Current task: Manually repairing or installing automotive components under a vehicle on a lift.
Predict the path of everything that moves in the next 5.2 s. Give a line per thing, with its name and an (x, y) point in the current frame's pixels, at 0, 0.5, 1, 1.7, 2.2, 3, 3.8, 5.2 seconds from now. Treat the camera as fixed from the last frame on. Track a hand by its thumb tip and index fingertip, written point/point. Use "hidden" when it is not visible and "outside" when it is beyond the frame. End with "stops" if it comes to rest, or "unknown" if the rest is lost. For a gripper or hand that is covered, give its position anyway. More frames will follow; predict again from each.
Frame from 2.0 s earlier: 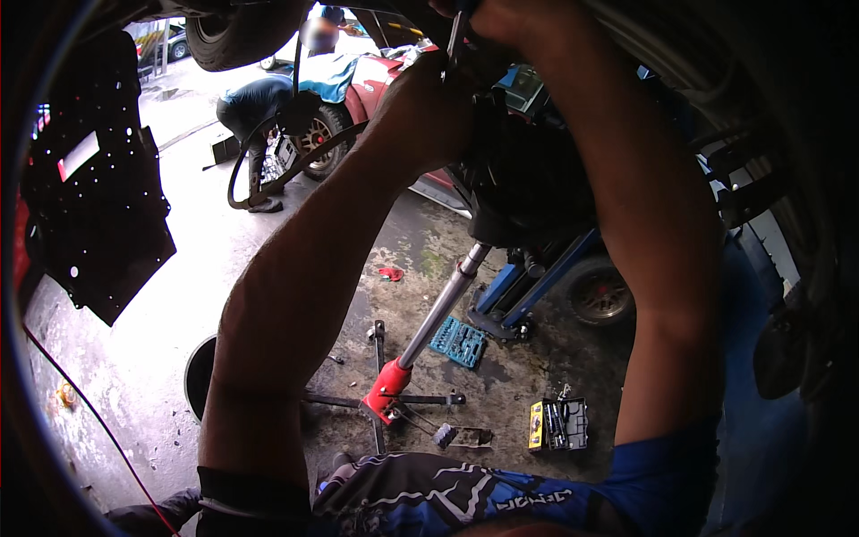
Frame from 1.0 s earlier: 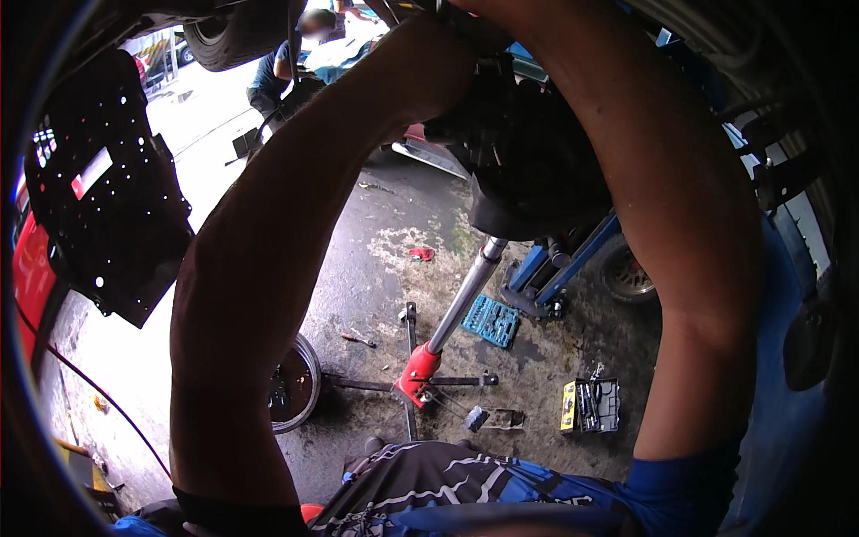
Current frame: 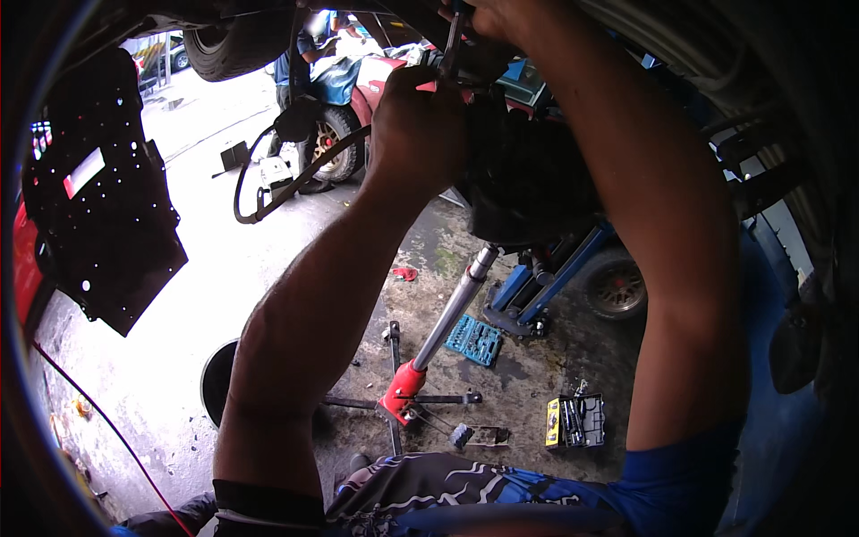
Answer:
chrome ratchet wrench with dark handle: (456, 27) (456, 17) (468, 19) (446, 38) (442, 61) (455, 22) (446, 50) (446, 46)
left hand: (452, 93)/(433, 79) (490, 101)/(452, 89) (462, 97)/(453, 82) (457, 98)/(451, 80) (461, 98)/(453, 77) (475, 98)/(460, 100) (463, 93)/(455, 90) (447, 155)/(440, 89)

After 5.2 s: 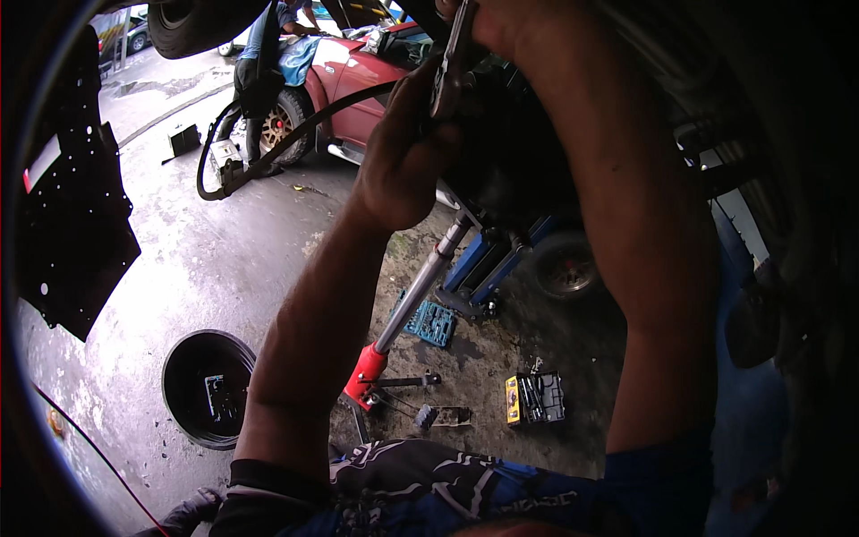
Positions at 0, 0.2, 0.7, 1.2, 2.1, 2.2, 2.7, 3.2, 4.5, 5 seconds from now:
chrome ratchet wrench with dark handle: (464, 27) (474, 37) (473, 35) (474, 42) (466, 79) (474, 47) (465, 45) (475, 37) (469, 50) (442, 32)
left hand: (448, 130)/(441, 67) (441, 122)/(466, 84) (436, 102)/(462, 79) (444, 114)/(456, 82) (442, 124)/(453, 71) (442, 116)/(458, 77) (441, 113)/(471, 94) (482, 87)/(475, 87) (484, 98)/(466, 79) (455, 122)/(461, 90)

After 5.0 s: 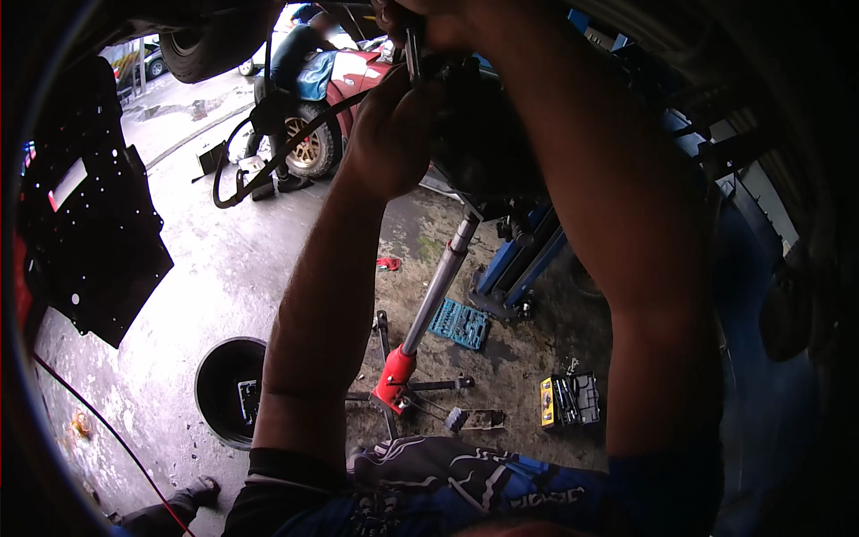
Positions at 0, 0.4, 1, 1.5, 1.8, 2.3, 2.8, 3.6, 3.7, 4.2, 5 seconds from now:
chrome ratchet wrench with dark handle: (412, 34) (427, 39) (419, 59) (424, 72) (436, 47) (416, 39) (432, 48) (437, 70) (438, 74) (440, 41) (424, 42)
left hand: (441, 117)/(440, 85) (462, 93)/(455, 86) (439, 108)/(436, 94) (456, 88)/(453, 81) (469, 93)/(454, 88) (454, 95)/(461, 82) (466, 109)/(467, 97) (487, 97)/(475, 76) (481, 89)/(479, 81) (469, 101)/(462, 89) (475, 109)/(449, 94)

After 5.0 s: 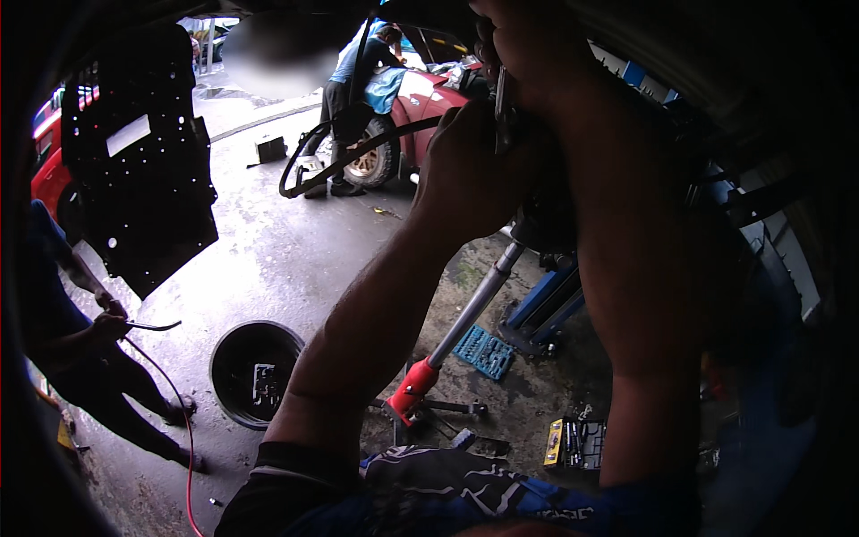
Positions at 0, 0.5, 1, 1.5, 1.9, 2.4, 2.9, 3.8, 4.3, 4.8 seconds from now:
chrome ratchet wrench with dark handle: (503, 81) (534, 40) (527, 34) (477, 176) (442, 271) (478, 229) (495, 225) hidden hidden hidden
left hand: (536, 139)/(516, 125) (508, 170)/(504, 127) (474, 175)/(442, 116) (360, 196)/(408, 153) (462, 209)/(457, 187) (475, 233)/(475, 208) (493, 229)/(487, 202) (514, 215)/(505, 184) (502, 219)/(497, 187) (465, 219)/(460, 176)
right hand: outside/(480, 7) outside outside (364, 237)/(366, 194) (487, 363)/(513, 311) (579, 318)/(599, 287) (590, 263)/(627, 219) (533, 307)/(542, 289) (480, 264)/(479, 267) (540, 352)/(545, 298)

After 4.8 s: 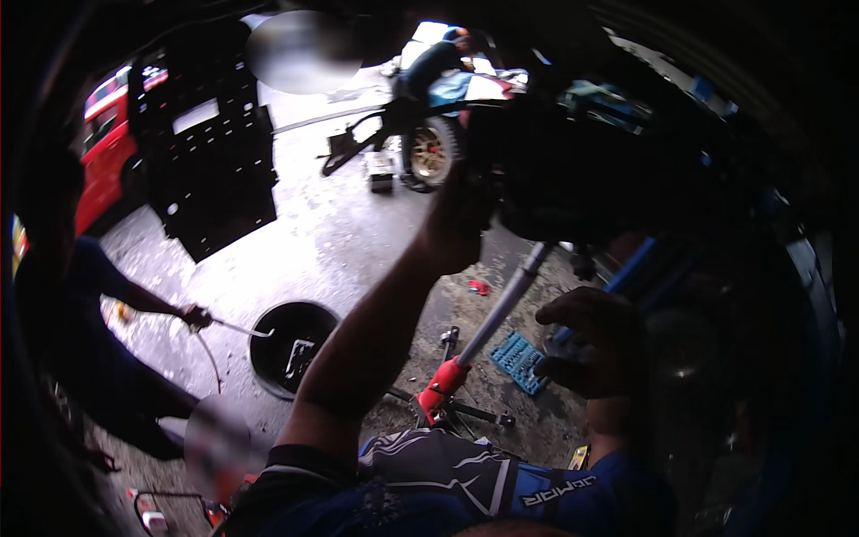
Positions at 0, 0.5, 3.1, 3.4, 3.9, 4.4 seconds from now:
chrome ratchet wrench with dark handle: hidden (471, 260) (466, 281) (471, 269) (471, 260) (478, 253)
left hand: (475, 211)/(471, 167) (478, 204)/(476, 169) (493, 180)/(498, 175) (504, 213)/(503, 205) (483, 195)/(503, 190) (485, 180)/(500, 194)
right hand: (529, 354)/(542, 296) (650, 219)/(661, 146) (689, 231)/(686, 188) (681, 218)/(659, 149) stops

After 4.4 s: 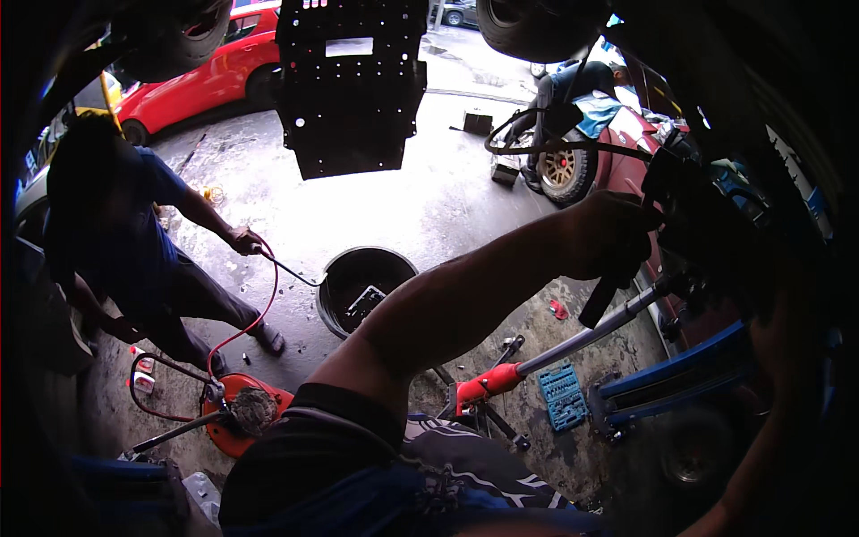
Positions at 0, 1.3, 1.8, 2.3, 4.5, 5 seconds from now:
chrome ratchet wrench with dark handle: (617, 268) (613, 260) (615, 254) hidden (607, 228) (610, 252)
left hand: (648, 207)/(654, 225) (669, 153)/(663, 171) (705, 169)/(682, 161) (683, 159)/(656, 129) (616, 244)/(618, 233) (599, 265)/(617, 259)

